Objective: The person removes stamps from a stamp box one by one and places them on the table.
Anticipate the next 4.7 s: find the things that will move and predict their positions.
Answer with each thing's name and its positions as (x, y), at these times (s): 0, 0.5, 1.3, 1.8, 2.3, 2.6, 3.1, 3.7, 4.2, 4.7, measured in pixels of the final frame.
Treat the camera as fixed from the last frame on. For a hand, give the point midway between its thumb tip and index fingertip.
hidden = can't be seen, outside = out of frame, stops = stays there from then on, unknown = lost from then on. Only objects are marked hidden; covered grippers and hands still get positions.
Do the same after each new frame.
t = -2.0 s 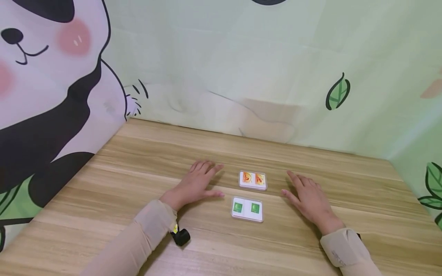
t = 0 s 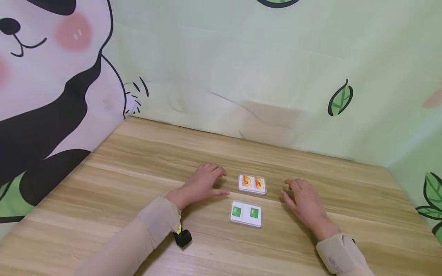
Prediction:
left hand: (225, 180) (231, 180) (235, 178) stops
right hand: (277, 183) (274, 184) (267, 184) (263, 182) (256, 178) (251, 177) stops

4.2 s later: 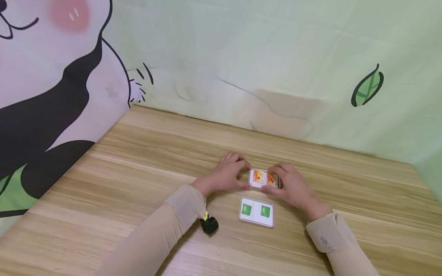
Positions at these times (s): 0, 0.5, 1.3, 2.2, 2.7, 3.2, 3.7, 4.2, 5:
clear plastic box lid: (266, 178) (267, 177) (276, 175) (287, 172) (291, 172) (295, 172) (297, 173) stops
right hand: (259, 176) (261, 175) (269, 173) (279, 170) (282, 169) (287, 168) stops

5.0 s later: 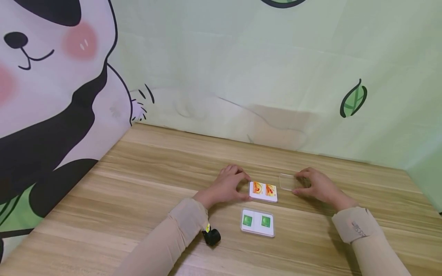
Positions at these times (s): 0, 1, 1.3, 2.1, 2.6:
right hand: (285, 179) (285, 179) (285, 177) (286, 171) (284, 169)

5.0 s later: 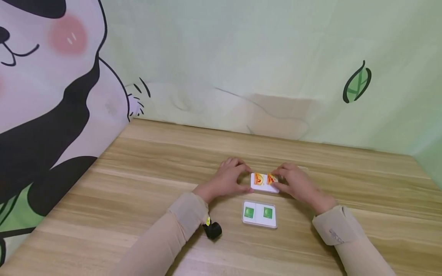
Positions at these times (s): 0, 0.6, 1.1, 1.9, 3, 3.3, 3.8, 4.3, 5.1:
orange and yellow stamp: (273, 180) (273, 179) (274, 179) (275, 178) (280, 179) (281, 180) (283, 183) (286, 187) (288, 190)
right hand: (266, 176) (266, 176) (267, 175) (267, 176) (271, 176) (273, 176) (275, 179) (277, 183) (279, 185)

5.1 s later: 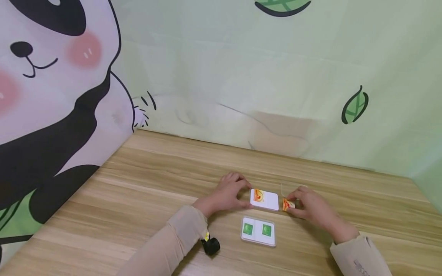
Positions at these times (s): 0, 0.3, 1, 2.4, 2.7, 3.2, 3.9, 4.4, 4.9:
right hand: (279, 201) (280, 202) (280, 202) (279, 200) (278, 199) (273, 196) (269, 194) (266, 193) (263, 192)

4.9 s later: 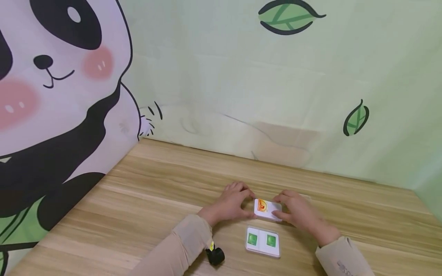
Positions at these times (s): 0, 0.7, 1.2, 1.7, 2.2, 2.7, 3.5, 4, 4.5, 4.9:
right hand: (267, 201) (263, 201) (259, 200) (258, 200) (259, 199) (258, 199) (259, 198) (260, 198) stops

